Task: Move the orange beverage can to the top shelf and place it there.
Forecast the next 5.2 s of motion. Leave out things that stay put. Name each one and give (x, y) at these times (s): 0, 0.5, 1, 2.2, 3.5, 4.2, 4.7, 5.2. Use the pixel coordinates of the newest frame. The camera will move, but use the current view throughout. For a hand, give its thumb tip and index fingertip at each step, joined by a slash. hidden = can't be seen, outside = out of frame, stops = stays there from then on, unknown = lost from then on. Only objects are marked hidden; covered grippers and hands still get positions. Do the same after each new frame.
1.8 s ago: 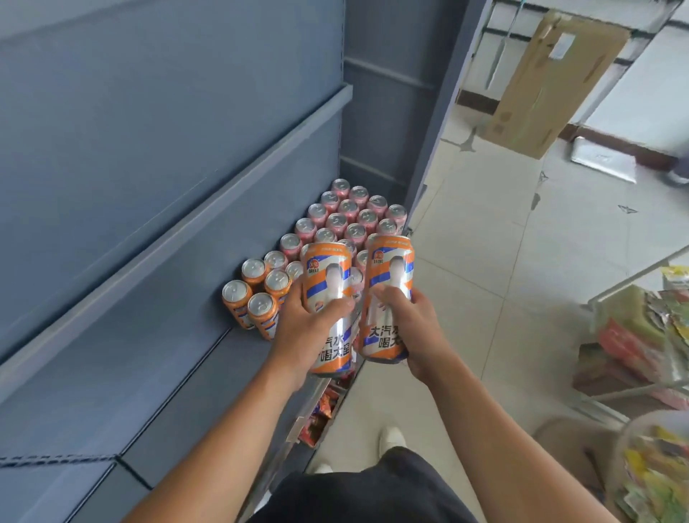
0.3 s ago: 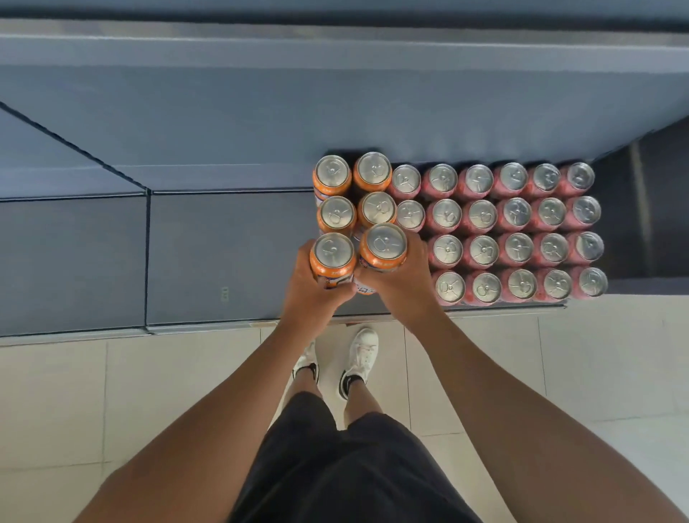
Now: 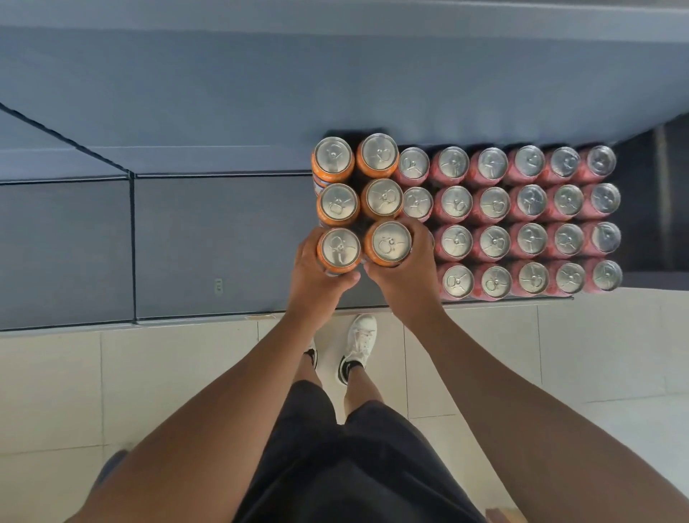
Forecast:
left hand: (361, 274)/(339, 243) (360, 272)/(332, 239) (357, 276)/(320, 236) (311, 328)/(283, 288) outside outside outside outside
right hand: (363, 260)/(391, 226) (364, 265)/(391, 226) (378, 278)/(399, 232) (356, 316)/(356, 277) outside outside outside outside

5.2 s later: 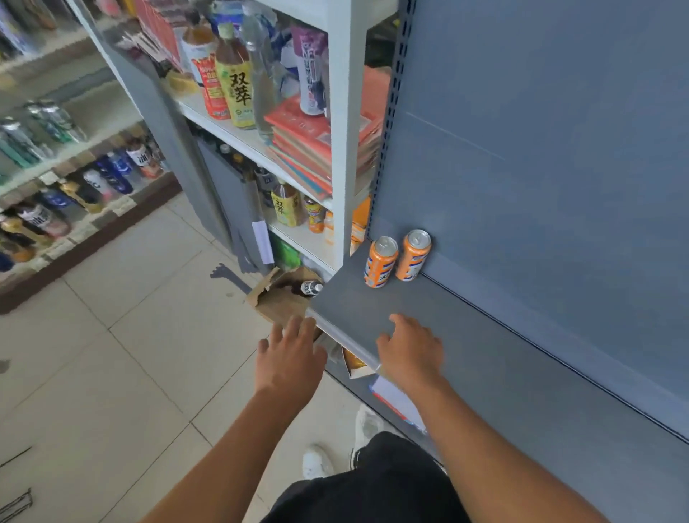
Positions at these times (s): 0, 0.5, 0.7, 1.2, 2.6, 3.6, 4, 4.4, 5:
orange soda can: (380, 262) (380, 262) (380, 262) (384, 258) (399, 240) (532, 241) outside outside hidden
orange soda can: (412, 256) (412, 256) (412, 256) (412, 256) (436, 287) (588, 319) outside outside hidden
left hand: (318, 341)/(311, 323) (335, 267)/(333, 256) (344, 262)/(346, 248) (338, 260)/(341, 251) (411, 246)/(407, 228) (543, 244)/(567, 231) outside outside unknown
right hand: (390, 330)/(393, 312) (383, 285)/(402, 271) (375, 274)/(404, 265) (363, 253)/(394, 257) (442, 268)/(437, 271) (590, 273)/(593, 288) outside outside unknown

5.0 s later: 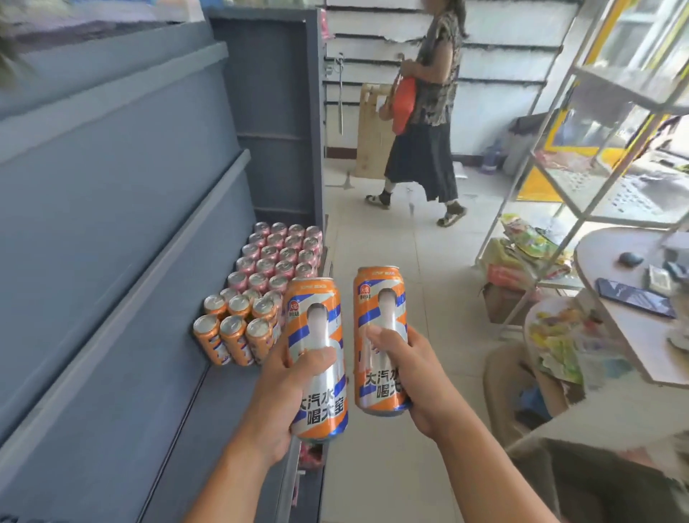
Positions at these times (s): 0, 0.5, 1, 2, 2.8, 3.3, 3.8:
orange soda can: (317, 358) (357, 246) (300, 252) (283, 326) (287, 334) (284, 329) (282, 328)
orange soda can: (381, 340) (388, 240) (321, 239) (283, 300) (292, 315) (288, 308) (288, 309)
left hand: (337, 362)/(335, 328) (373, 241)/(365, 234) (310, 236)/(297, 238) (298, 314)/(264, 326) (297, 325)/(272, 332) (300, 314)/(268, 334) (229, 322)/(223, 328)
right hand: (364, 336)/(361, 330) (384, 230)/(373, 235) (311, 227)/(305, 237) (292, 306)/(269, 296) (299, 319)/(277, 308) (290, 312)/(270, 298) (238, 295)/(232, 294)

